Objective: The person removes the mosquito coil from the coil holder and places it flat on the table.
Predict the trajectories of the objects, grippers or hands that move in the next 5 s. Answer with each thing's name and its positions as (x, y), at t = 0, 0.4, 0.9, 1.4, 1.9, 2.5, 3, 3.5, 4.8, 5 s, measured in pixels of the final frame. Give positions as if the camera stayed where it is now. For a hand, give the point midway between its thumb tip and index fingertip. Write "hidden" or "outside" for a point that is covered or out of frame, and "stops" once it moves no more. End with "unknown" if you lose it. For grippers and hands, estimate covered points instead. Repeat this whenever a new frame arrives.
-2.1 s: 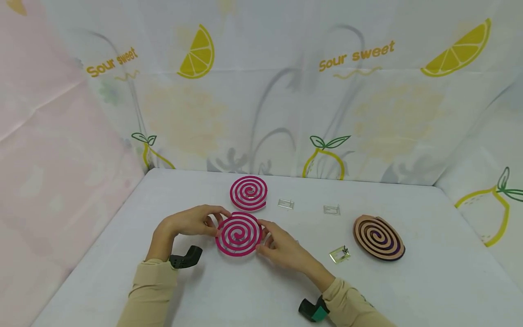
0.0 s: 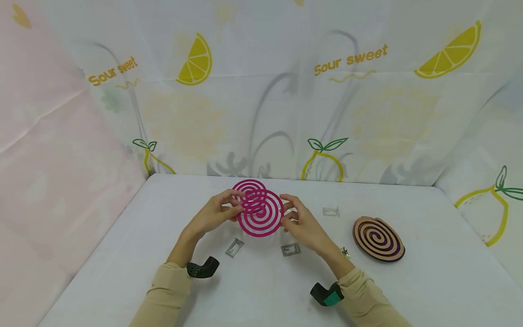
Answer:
pink spiral mosquito coil: (261, 213) (265, 210) (269, 210) (275, 208) (280, 208) (286, 206) (295, 204) (302, 205) (321, 206) (324, 207)
left hand: (239, 204) (243, 202) (248, 202) (251, 202) (255, 201) (262, 201) (271, 199) (278, 199) (296, 200) (299, 201)
right hand: (275, 208) (280, 206) (285, 204) (289, 201) (294, 199) (302, 196) (309, 193) (313, 194) (332, 196) (335, 197)

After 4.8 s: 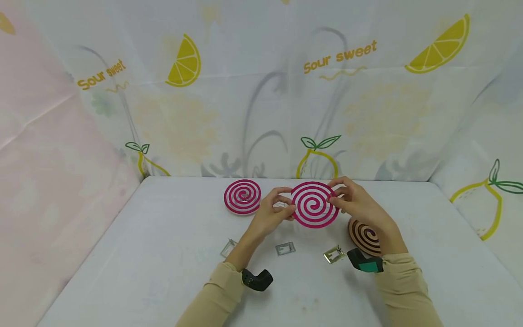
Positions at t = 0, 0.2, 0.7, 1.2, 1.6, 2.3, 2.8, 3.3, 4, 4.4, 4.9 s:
pink spiral mosquito coil: (314, 204) (318, 205) (325, 208) (333, 211) (340, 213) (351, 216) (358, 217) (366, 222) (370, 229) stops
left hand: (289, 199) (292, 200) (301, 202) (309, 205) (316, 206) (327, 212) (334, 212) (342, 217) (347, 223) stops
right hand: (325, 194) (328, 196) (335, 198) (344, 198) (353, 200) (363, 201) (368, 203) (376, 208) (380, 217) (379, 219) (378, 221)

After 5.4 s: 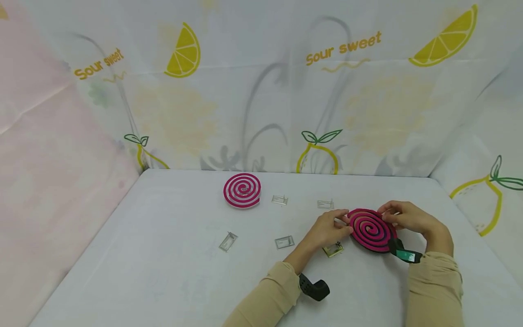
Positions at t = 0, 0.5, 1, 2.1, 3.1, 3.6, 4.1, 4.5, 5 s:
left hand: (347, 221) (348, 221) (345, 218) (299, 193) (247, 179) (224, 177) (220, 181) (224, 184) (223, 186)
right hand: (377, 217) (376, 215) (372, 206) (327, 196) (283, 197) (256, 192) (250, 186) (252, 189) (251, 190)

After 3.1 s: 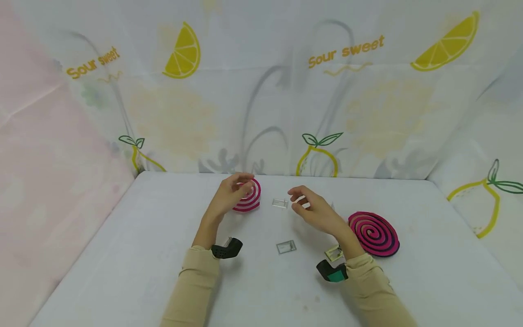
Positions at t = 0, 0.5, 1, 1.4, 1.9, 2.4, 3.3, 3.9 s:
pink spiral mosquito coil: (244, 194) (244, 194) (244, 194) (243, 194) (243, 195) (243, 194) (249, 189) (261, 191)
left hand: (248, 182) (224, 180) (219, 184) (223, 187) (222, 189) (222, 188) (226, 182) (235, 186)
right hand: (285, 201) (257, 196) (251, 189) (252, 192) (251, 194) (252, 193) (260, 186) (270, 183)

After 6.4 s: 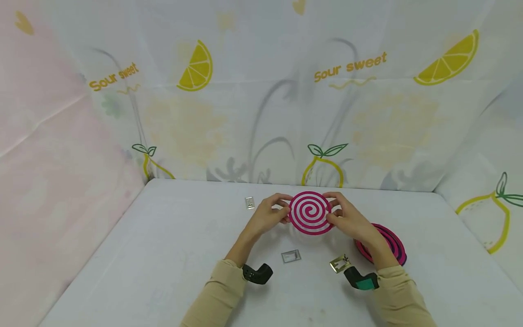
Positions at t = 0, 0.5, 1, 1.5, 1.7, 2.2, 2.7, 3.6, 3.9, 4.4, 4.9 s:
pink spiral mosquito coil: (311, 213) (320, 216) (325, 221) (331, 223) (334, 223) (338, 221) (340, 220) (354, 223) (359, 226) (365, 228) (372, 235)
left hand: (287, 204) (295, 210) (300, 213) (305, 218) (309, 219) (313, 218) (316, 214) (331, 217) (335, 220) (342, 224) (349, 232)
right hand: (320, 206) (328, 208) (333, 212) (339, 212) (342, 211) (346, 210) (350, 209) (363, 208) (367, 210) (373, 212) (376, 220)

